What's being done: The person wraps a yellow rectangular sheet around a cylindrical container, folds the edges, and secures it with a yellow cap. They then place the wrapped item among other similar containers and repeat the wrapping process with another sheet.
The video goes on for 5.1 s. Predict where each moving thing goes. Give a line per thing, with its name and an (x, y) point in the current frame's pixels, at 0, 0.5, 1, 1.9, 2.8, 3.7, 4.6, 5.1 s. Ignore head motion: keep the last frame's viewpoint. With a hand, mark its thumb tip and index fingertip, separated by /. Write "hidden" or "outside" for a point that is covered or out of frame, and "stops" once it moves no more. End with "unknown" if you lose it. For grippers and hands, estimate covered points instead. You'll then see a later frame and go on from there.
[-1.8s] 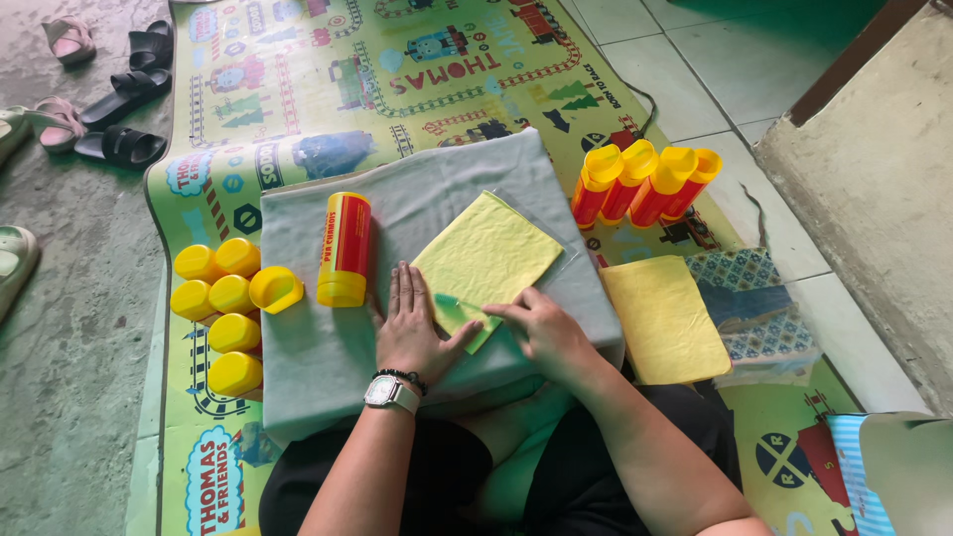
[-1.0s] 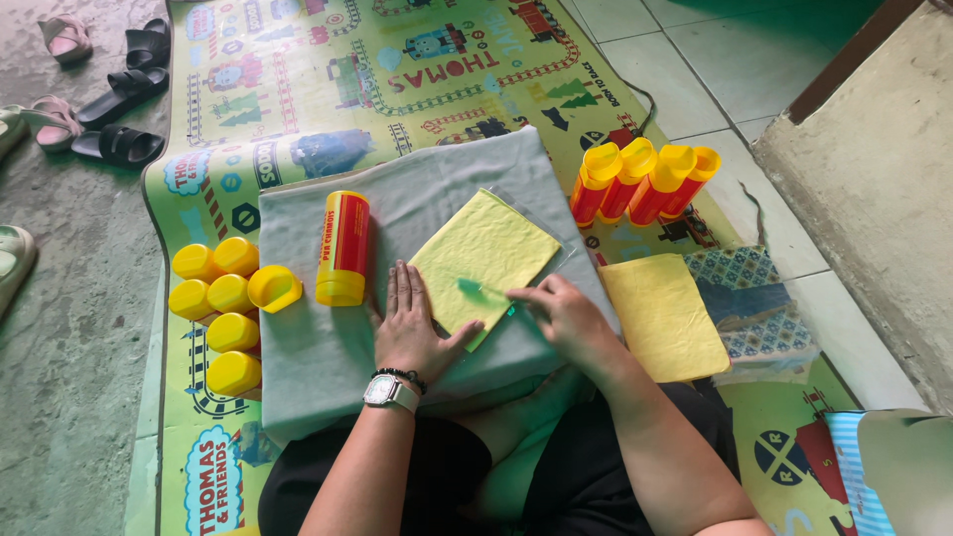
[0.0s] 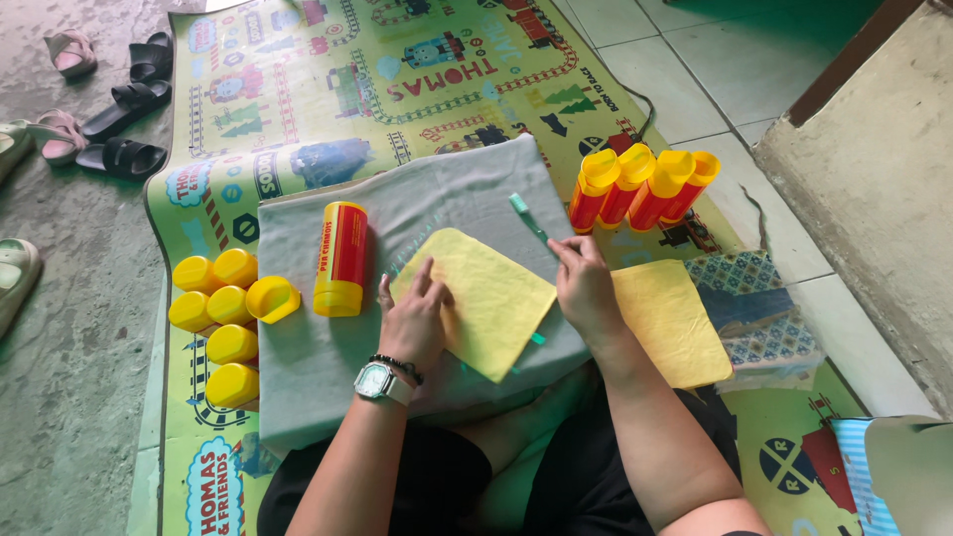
yellow chamois sheet with clear wrapper: (476, 301) (454, 283) (459, 311) (451, 290) (457, 308) (465, 288) (467, 284) (467, 316)
left hand: (435, 310)/(444, 305) (476, 321)/(451, 270) (455, 400)/(459, 352) (473, 359)/(463, 312) (450, 377)/(446, 329) (434, 301)/(414, 276) (459, 325)/(449, 283) (457, 357)/(454, 327)
right hand: (563, 267)/(547, 242) (502, 374)/(491, 303) (514, 371)/(506, 350) (491, 318)/(501, 274) (489, 361)/(487, 327) (500, 302)/(502, 287) (467, 329)/(471, 283) (498, 357)/(491, 321)

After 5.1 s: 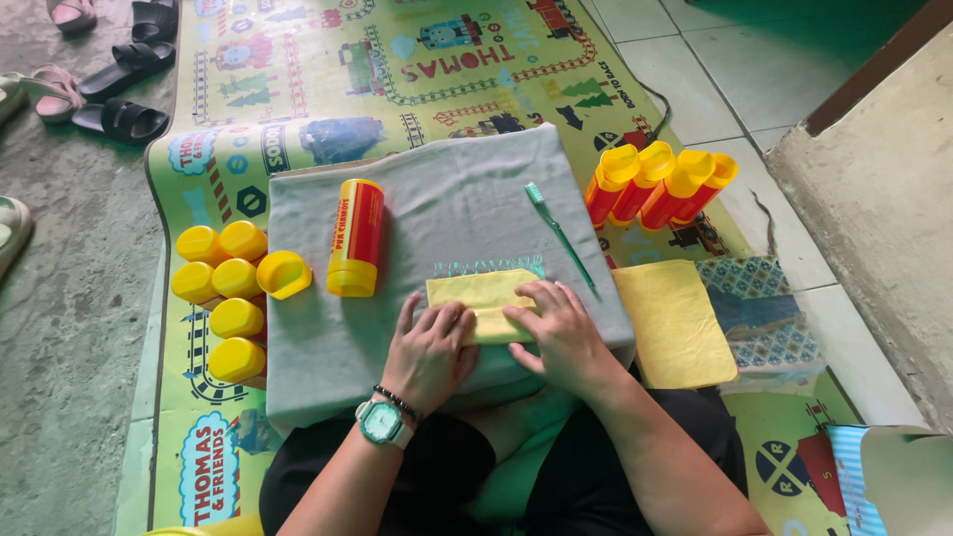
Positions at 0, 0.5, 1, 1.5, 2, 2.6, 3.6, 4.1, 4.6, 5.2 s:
green toothbrush: (561, 237) (561, 237) (561, 237) (561, 237) (561, 237) (561, 237) (528, 288) (512, 285) (561, 249) (564, 260)
yellow chamois sheet with clear wrapper: (484, 305) (489, 319) (486, 301) (488, 298) (524, 279) (508, 265) (497, 249) (494, 251) (491, 254) (492, 286)
red and yellow cylindrical container: (356, 238) (356, 238) (356, 238) (356, 238) (356, 238) (393, 252) (366, 258) stops
left hand: (472, 346)/(472, 316) (459, 348)/(457, 321) (484, 320)/(473, 272) (468, 343)/(464, 274) (405, 290)/(366, 244) (453, 300)/(452, 253) (479, 318)/(475, 265) (483, 323)/(472, 266) (482, 317)/(466, 268) (433, 312)/(426, 254)
right hand: (512, 348)/(508, 311) (520, 337)/(515, 306) (496, 298)/(495, 263) (476, 338)/(464, 295) (496, 294)/(508, 263) (523, 277)/(515, 243) (540, 315)/(518, 286) (526, 315)/(502, 284) (572, 274)/(558, 244) (483, 310)/(478, 269)

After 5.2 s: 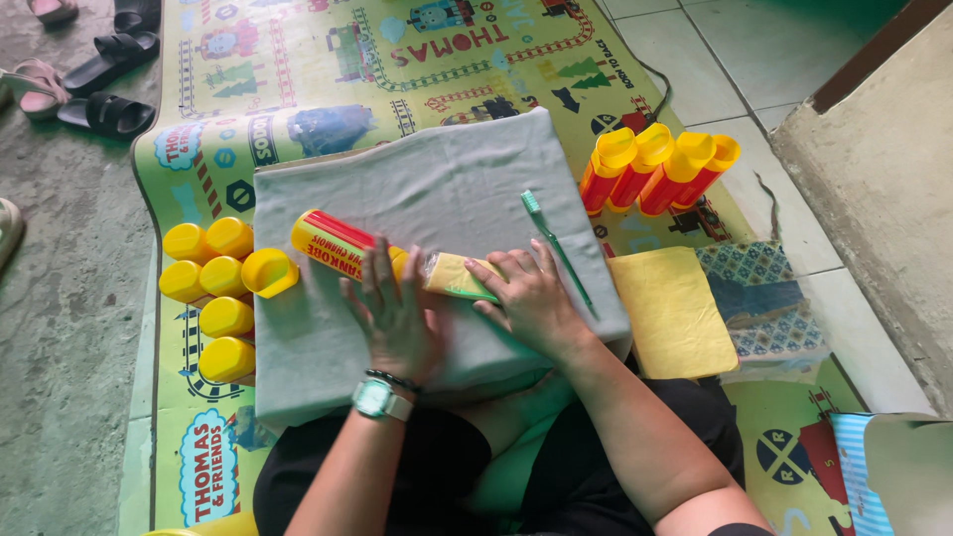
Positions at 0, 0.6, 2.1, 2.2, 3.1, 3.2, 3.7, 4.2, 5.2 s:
yellow chamois sheet with clear wrapper: (484, 280) (494, 297) (505, 288) (493, 281) hidden hidden hidden hidden (375, 210)
red and yellow cylindrical container: (351, 250) (376, 254) (402, 267) (405, 266) (378, 267) (380, 267) (396, 270) (404, 274) (390, 245)
yellow cap: (270, 272) (270, 272) (270, 272) (270, 272) (270, 272) (270, 272) (263, 264) (455, 194) (455, 205)
left hand: (424, 308)/(413, 249) (422, 298)/(410, 243) (444, 298)/(430, 250) (443, 296)/(434, 248) (423, 288)/(405, 246) (430, 293)/(406, 246) (461, 289)/(444, 254) (471, 322)/(445, 283) (336, 194)/(397, 206)
right hand: (475, 305)/(469, 263) (490, 328)/(474, 272) (478, 320)/(519, 262) (465, 309)/(510, 252) (413, 274)/(450, 220) (403, 274)/(438, 213) (287, 297)/(254, 291) (457, 205)/(438, 185) (405, 263)/(410, 223)

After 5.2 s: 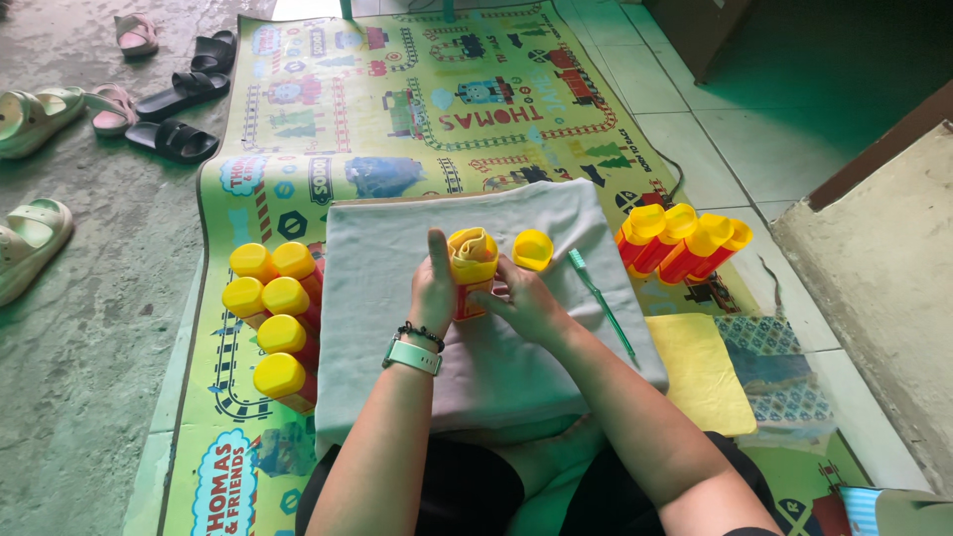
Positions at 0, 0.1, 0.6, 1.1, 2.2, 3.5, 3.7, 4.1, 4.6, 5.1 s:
red and yellow cylindrical container: (472, 278) (470, 276) (474, 283) (474, 283) (475, 291) stops
yellow cap: (533, 250) (533, 250) (531, 243) (532, 310) (480, 260) (483, 259) (485, 260) (480, 261) (483, 262) (475, 262)
left hand: (440, 229)/(473, 246) (438, 229)/(469, 240) (443, 276)/(426, 245) (508, 362)/(463, 320) (454, 304)/(442, 255) (468, 289)/(438, 242) (471, 284)/(443, 243) (471, 278)/(450, 231) (463, 288)/(473, 228) (472, 303)/(468, 229)
right hand: (469, 298)/(475, 263) (465, 300)/(474, 263) (525, 275)/(505, 238) (523, 330)/(529, 291) (474, 279)/(484, 230) (474, 274)/(483, 228) (475, 277)/(482, 232) (475, 278)/(477, 235) (502, 286)/(476, 230) (504, 288)/(473, 232)

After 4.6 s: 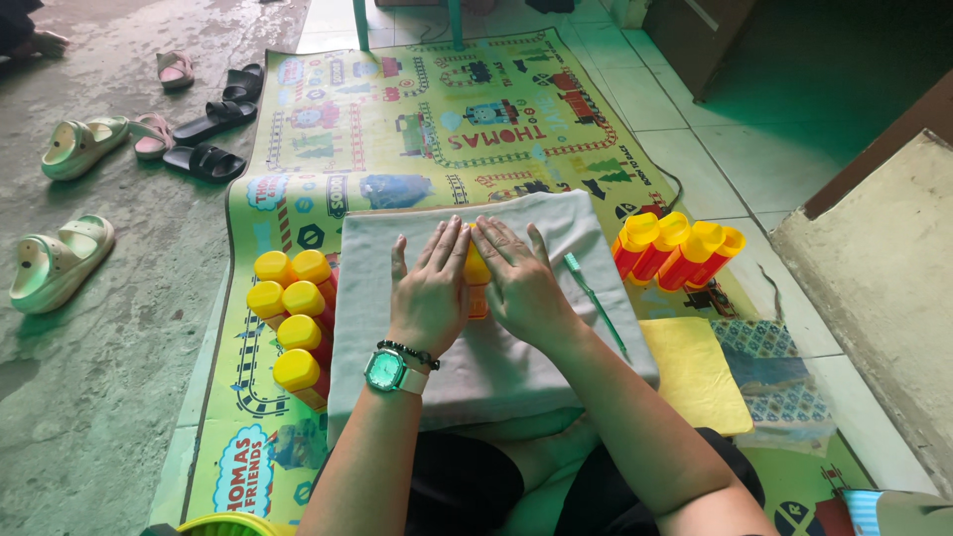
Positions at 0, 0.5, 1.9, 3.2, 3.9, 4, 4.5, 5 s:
red and yellow cylindrical container: (476, 287) (474, 287) (253, 340) (274, 338) stops
yellow cap: (475, 255) (472, 257) (238, 327) (260, 333) stops
left hand: (461, 282)/(469, 227) (470, 297)/(465, 230) (225, 323)/(219, 323) (435, 249)/(408, 229) (424, 251)/(390, 223) (422, 267)/(380, 234) (497, 326)/(476, 273) (589, 373)/(571, 292)
right hand: (496, 281)/(471, 230) (499, 284)/(469, 232) (256, 336)/(249, 316) (488, 265)/(515, 233) (515, 267)/(541, 225) (531, 289)/(559, 238) (553, 293)/(585, 245) (605, 286)/(633, 249)

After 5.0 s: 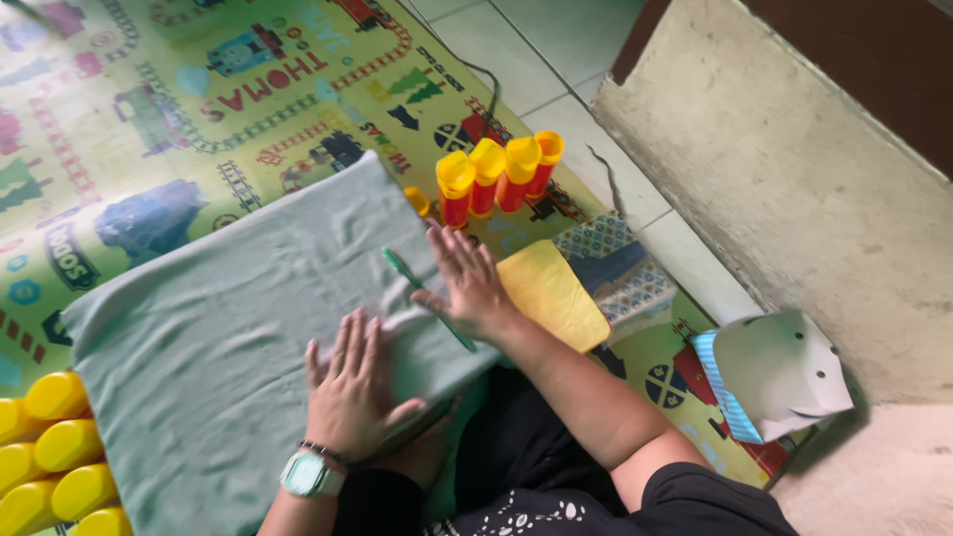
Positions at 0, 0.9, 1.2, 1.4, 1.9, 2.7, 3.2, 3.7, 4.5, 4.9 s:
green toothbrush: (429, 299) (429, 299) (429, 299) (429, 299) (429, 299) (429, 299) (424, 291) (322, 347) (356, 345) (347, 389)
yellow chamois sheet: (554, 295) (554, 295) (552, 293) (555, 294) (557, 268) (307, 337) (327, 358) stops
left hand: (427, 402)/(376, 321) (505, 293)/(504, 284) (501, 292)/(500, 286) (507, 286)/(503, 285) (523, 250)/(521, 237) (235, 309)/(238, 256) (304, 374)/(262, 329) (309, 379)/(248, 335) (332, 392)/(263, 338) (343, 407)/(267, 348)
right hand: (413, 295)/(433, 229) (518, 341)/(534, 334) (540, 333)/(544, 330) (558, 318)/(557, 310) (599, 313)/(583, 305) (338, 422)/(309, 411) (438, 321)/(435, 301) (345, 373)/(310, 353) (376, 371)/(341, 350) (380, 414)/(332, 396)

